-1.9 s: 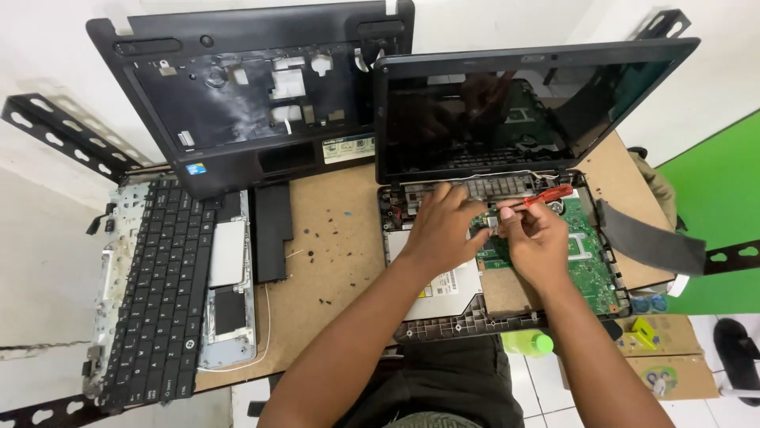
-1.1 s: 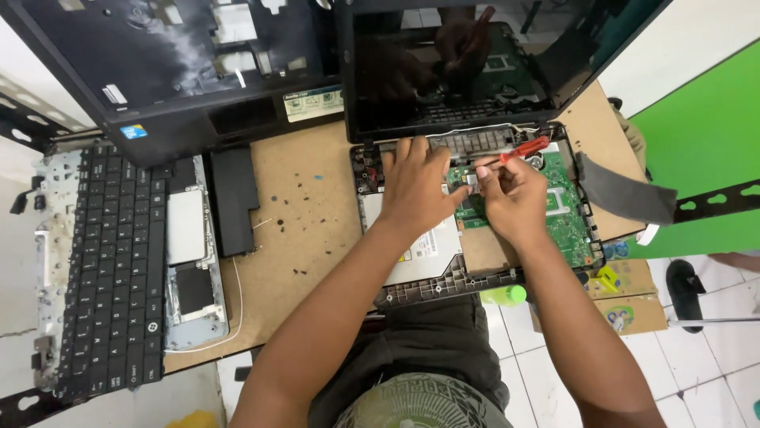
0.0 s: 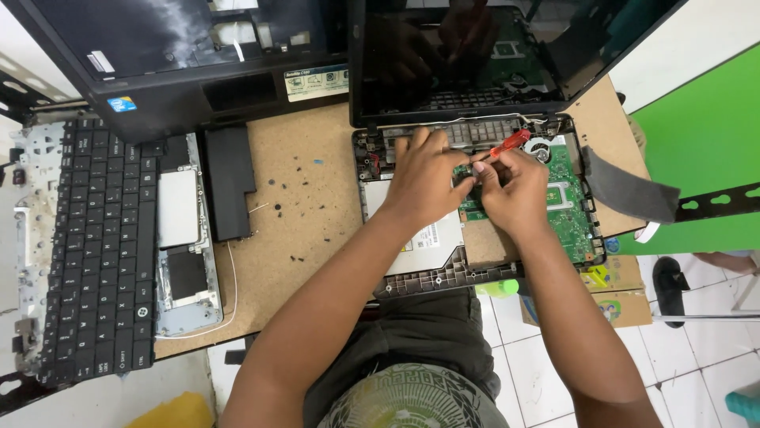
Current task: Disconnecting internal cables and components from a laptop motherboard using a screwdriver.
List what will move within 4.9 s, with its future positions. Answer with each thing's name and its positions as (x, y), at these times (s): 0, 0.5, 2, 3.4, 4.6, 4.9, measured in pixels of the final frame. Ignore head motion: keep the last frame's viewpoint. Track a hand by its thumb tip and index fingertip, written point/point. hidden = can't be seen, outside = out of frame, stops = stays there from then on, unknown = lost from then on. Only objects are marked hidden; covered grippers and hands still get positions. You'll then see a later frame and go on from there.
left hand: (471, 181)/(462, 167) (469, 180)/(461, 169) (462, 172)/(455, 181) (469, 181)/(457, 165) (461, 173)/(465, 158) (491, 169)/(486, 152)

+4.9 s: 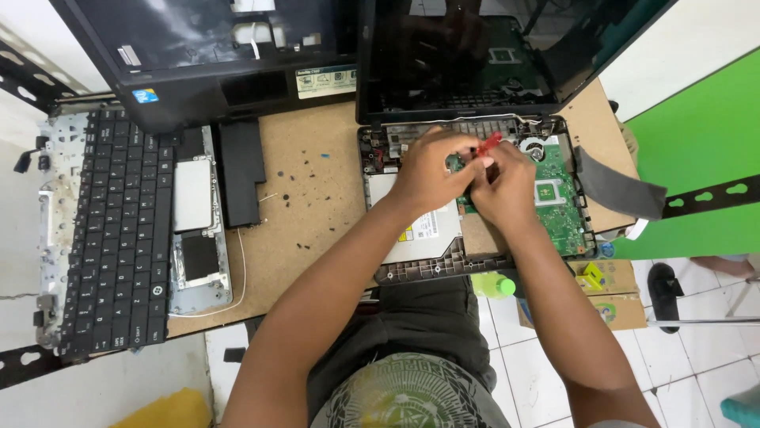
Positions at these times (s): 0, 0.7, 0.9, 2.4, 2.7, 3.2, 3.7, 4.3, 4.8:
left hand: (488, 163)/(483, 148) (488, 153)/(479, 147) (486, 153)/(470, 151) (481, 145)/(481, 138) (481, 151)/(476, 141) (475, 150)/(473, 156) (478, 151)/(473, 162) (474, 149)/(472, 163) (472, 151)/(480, 142)

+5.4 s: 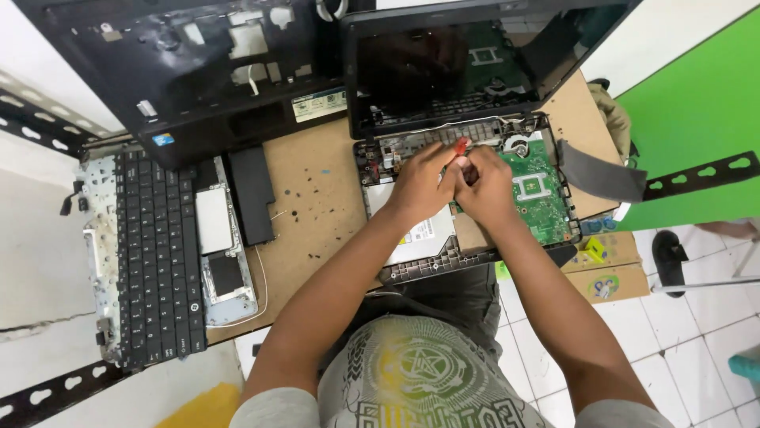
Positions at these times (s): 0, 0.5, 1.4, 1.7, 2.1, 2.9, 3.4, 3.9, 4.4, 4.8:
red-handled screwdriver: (460, 150) (459, 156) (480, 144) (490, 140) (491, 140) (489, 146) (494, 152) stops
left hand: (458, 158)/(466, 137) (465, 161)/(466, 145) (441, 146)/(451, 135) (437, 148)/(449, 137) (455, 163)/(460, 143) (452, 169)/(453, 166) (453, 174)/(452, 176) (454, 175)/(455, 181) (459, 174)/(455, 184) (455, 172)/(455, 174)
right hand: (460, 158)/(467, 175) (461, 159)/(467, 178) (459, 157)/(464, 165) (463, 152)/(468, 157) (462, 152)/(466, 154) (460, 158)/(463, 158) (461, 163)/(463, 163) (461, 168)/(463, 166) (460, 166)/(462, 162) (488, 152)/(494, 142)

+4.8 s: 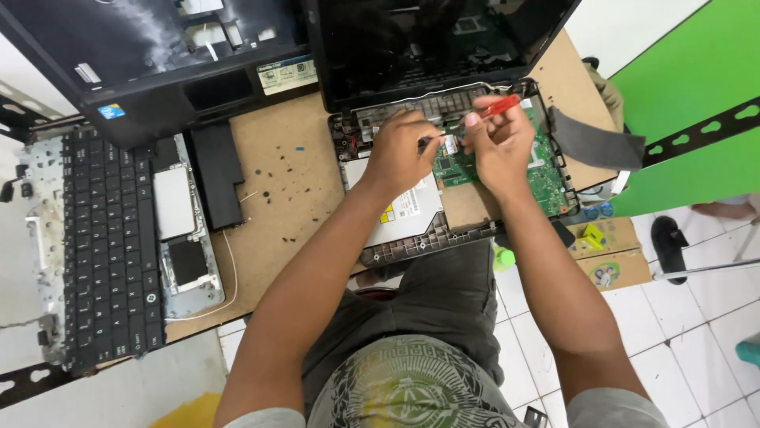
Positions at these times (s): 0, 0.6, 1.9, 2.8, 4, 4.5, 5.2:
red-handled screwdriver: (483, 113) (482, 112) (457, 123) (464, 119) (478, 115) (484, 110) (490, 108)
left hand: (438, 138)/(439, 141) (441, 140)/(439, 128) (440, 154)/(435, 143) (441, 151)/(436, 143) (440, 146)/(437, 144) (443, 150)/(439, 150) (450, 155)/(441, 138)
right hand: (472, 112)/(479, 102) (473, 114)/(481, 100) (449, 126)/(451, 100) (454, 121)/(453, 106) (468, 119)/(466, 105) (472, 121)/(482, 86) (478, 117)/(482, 94)

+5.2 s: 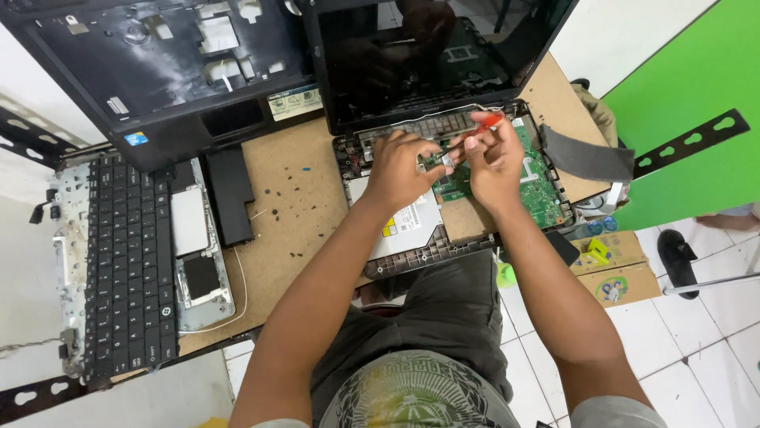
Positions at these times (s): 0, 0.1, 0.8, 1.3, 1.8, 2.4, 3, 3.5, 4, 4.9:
red-handled screwdriver: (482, 126) (484, 126) (460, 133) (460, 133) (458, 134) (453, 133) (449, 133) (452, 125) (460, 123) (457, 117)
left hand: (447, 170)/(438, 155) (443, 173)/(435, 150) (442, 175)/(429, 158) (443, 175)/(429, 157) (442, 170)/(437, 158) (430, 157)/(431, 162) (467, 137)/(454, 124) (464, 128)/(469, 113) (464, 119)/(464, 112) (464, 117)/(462, 112)
right hand: (471, 134)/(474, 113) (474, 132)/(478, 114) (458, 139)/(455, 116) (458, 138)/(454, 117) (457, 138)/(453, 119) (449, 139)/(452, 139) (451, 140)/(448, 140) (450, 142)/(449, 149) (446, 143)/(446, 155) (443, 148)/(443, 149)

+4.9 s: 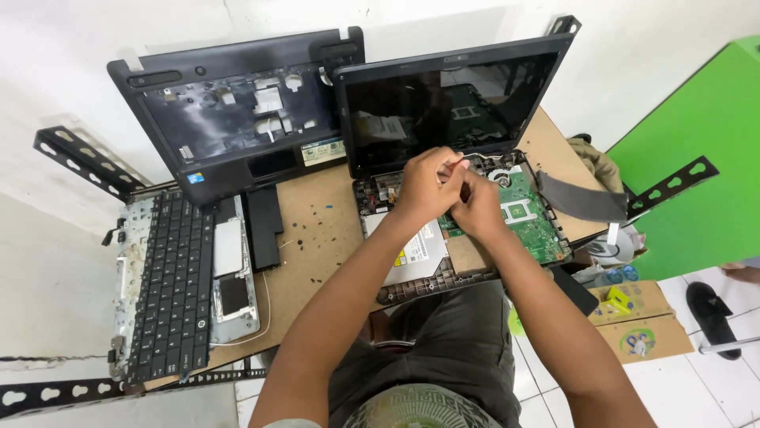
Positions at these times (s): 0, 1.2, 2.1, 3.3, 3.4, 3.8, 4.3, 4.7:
right hand: (448, 189)/(447, 189) (450, 191)/(456, 195) (448, 188)/(453, 195) (454, 190)/(454, 197) (454, 191)/(459, 198) (486, 179)/(481, 167) (447, 213)/(458, 201) (449, 213)/(458, 206)

